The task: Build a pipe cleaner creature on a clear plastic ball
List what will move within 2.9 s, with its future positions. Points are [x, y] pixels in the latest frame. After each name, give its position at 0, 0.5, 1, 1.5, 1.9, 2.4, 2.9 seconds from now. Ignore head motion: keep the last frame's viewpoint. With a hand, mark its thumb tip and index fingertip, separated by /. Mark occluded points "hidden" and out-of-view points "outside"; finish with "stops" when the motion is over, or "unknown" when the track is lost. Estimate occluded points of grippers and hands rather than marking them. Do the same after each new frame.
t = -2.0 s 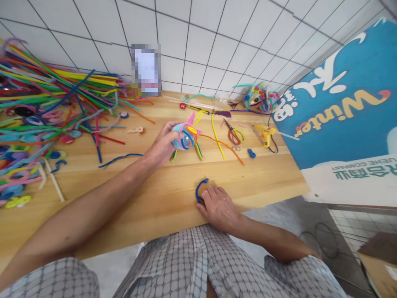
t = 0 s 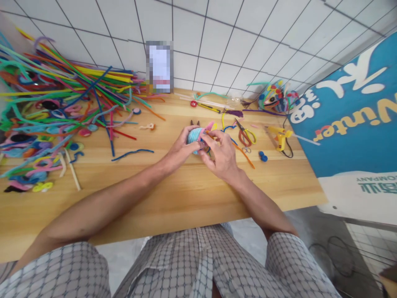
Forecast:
clear ball creature wrapped in pipe cleaners: [198, 139] [200, 141] [199, 146] [199, 146] [202, 149] [189, 153] [176, 137]
right hand: [201, 151]/[197, 135] [201, 151]/[199, 136] [201, 152]/[199, 136] [206, 148]/[203, 133] [251, 122]/[250, 123] [243, 132]/[241, 128] [221, 140]/[218, 141]

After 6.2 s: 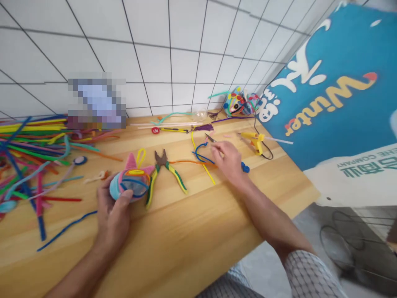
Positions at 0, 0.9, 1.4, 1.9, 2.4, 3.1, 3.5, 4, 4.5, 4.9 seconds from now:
clear ball creature wrapped in pipe cleaners: [129, 185] [134, 177] [138, 177] [140, 176] [138, 178] stops
small silver scissors: hidden hidden [235, 152] [165, 168] [158, 172] [221, 159] [167, 172] [161, 188] [164, 186] [163, 180]
orange pipe cleaner: [201, 163] [201, 163] [201, 163] [201, 163] [166, 159] [210, 169] [195, 187] [185, 186] [191, 202] [193, 207]
left hand: [129, 187]/[116, 176] [138, 183]/[126, 167] [145, 183]/[131, 168] [146, 183]/[133, 168] [146, 184]/[132, 168] [145, 182]/[131, 168] [145, 182]/[132, 168] [146, 185]/[133, 168] stops
right hand: [212, 150]/[208, 151] [225, 162]/[227, 168] [232, 155]/[229, 157] [166, 172]/[157, 172] [157, 177]/[150, 176] [219, 160]/[219, 158] [172, 183]/[166, 168] [164, 194]/[152, 184] [162, 194]/[154, 182] [164, 174]/[161, 173]

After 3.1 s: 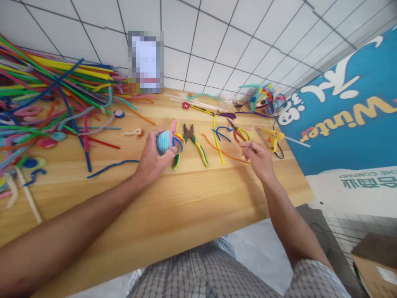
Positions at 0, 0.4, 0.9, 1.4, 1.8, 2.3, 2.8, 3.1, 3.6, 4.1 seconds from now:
small silver scissors: [243, 145] [200, 142] [190, 154] [198, 151] [198, 146] [190, 145] [188, 144] [185, 145] stops
orange pipe cleaner: [225, 154] [215, 163] [206, 160] [211, 173] [211, 178] [206, 175] [206, 175] [207, 176] [207, 176] [207, 172]
right hand: [242, 145]/[241, 144] [204, 152]/[198, 139] [193, 160]/[185, 149] [199, 157]/[189, 148] [205, 140]/[195, 142] [198, 152]/[185, 142] [200, 151]/[186, 141] [199, 152]/[183, 144] [197, 153]/[183, 146] [195, 152]/[185, 149]

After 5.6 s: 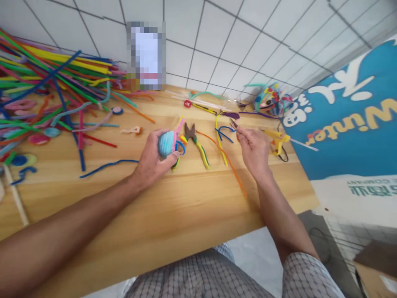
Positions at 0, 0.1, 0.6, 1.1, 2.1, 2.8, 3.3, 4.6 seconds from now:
small silver scissors: [239, 134] [239, 141] [232, 149] [236, 153] stops
orange pipe cleaner: [227, 157] [231, 159] [228, 159] [227, 136] stops
right hand: [237, 135]/[229, 132] [237, 142]/[232, 139] [227, 158]/[226, 156] [250, 99]/[244, 97] [184, 155]/[172, 148] [183, 154]/[173, 146] [184, 151]/[172, 142] [183, 153]/[170, 145]

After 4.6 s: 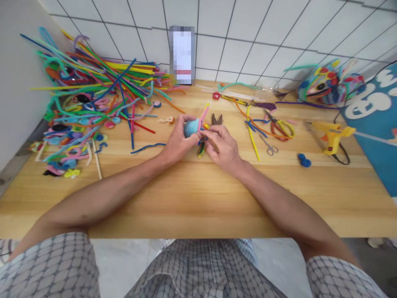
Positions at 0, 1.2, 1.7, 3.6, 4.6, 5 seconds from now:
yellow hot glue gun: [333, 132] [333, 132] [333, 132] [326, 112] [240, 122] [243, 120]
right hand: [209, 141]/[198, 132] [204, 140]/[197, 128] [210, 138]/[204, 128] [304, 124]/[316, 129] [229, 125]/[236, 122] [231, 124]/[236, 123]

